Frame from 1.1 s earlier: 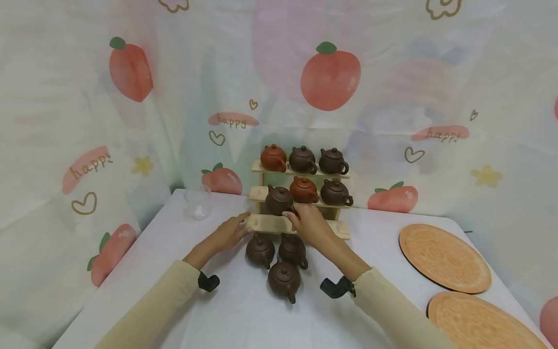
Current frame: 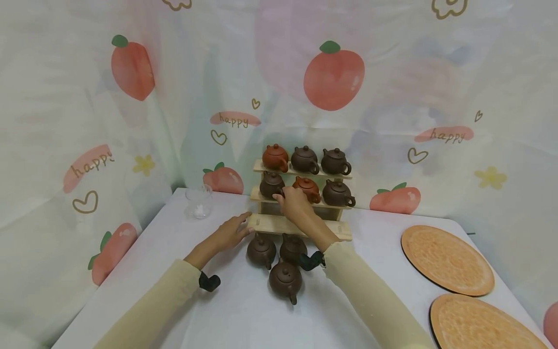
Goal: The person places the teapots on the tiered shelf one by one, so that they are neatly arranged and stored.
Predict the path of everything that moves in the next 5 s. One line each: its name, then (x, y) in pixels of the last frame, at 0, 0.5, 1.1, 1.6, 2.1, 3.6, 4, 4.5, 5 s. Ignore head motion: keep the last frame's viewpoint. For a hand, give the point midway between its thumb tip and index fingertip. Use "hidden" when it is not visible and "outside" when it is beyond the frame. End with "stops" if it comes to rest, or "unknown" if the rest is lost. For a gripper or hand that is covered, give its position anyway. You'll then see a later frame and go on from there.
dark brown clay teapot: (293, 249) (293, 249) (293, 249) (295, 251) (300, 253) (341, 236) (340, 224) stops
right hand: (287, 199) (289, 205) (309, 254) (315, 263) (322, 268) (362, 254) (361, 240) (358, 238) (360, 243)

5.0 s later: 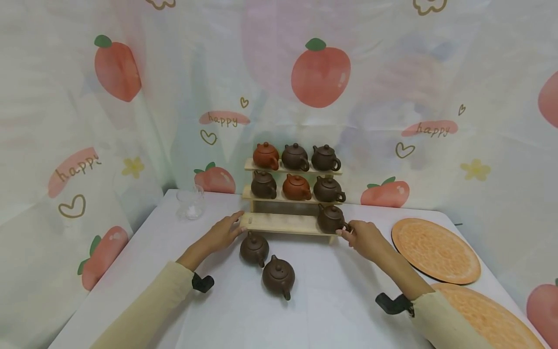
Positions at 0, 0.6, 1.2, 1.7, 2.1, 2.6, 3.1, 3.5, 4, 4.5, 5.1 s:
dark brown clay teapot: (278, 275) (278, 275) (281, 276) (289, 273) (302, 266) (302, 254) (300, 230) (297, 219) stops
right hand: (351, 238) (305, 285) (305, 293) (314, 288) (324, 282) (324, 269) (321, 247) (315, 236) (315, 229) (315, 232) (316, 253)

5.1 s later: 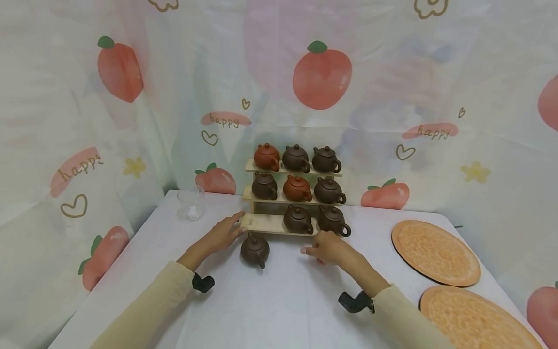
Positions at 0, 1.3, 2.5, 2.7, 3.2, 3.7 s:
dark brown clay teapot: (255, 250) (256, 251) (267, 233) (266, 227) (262, 219) (263, 219)
right hand: (316, 254) (278, 264) (288, 247) (285, 241) (281, 232) (281, 230)

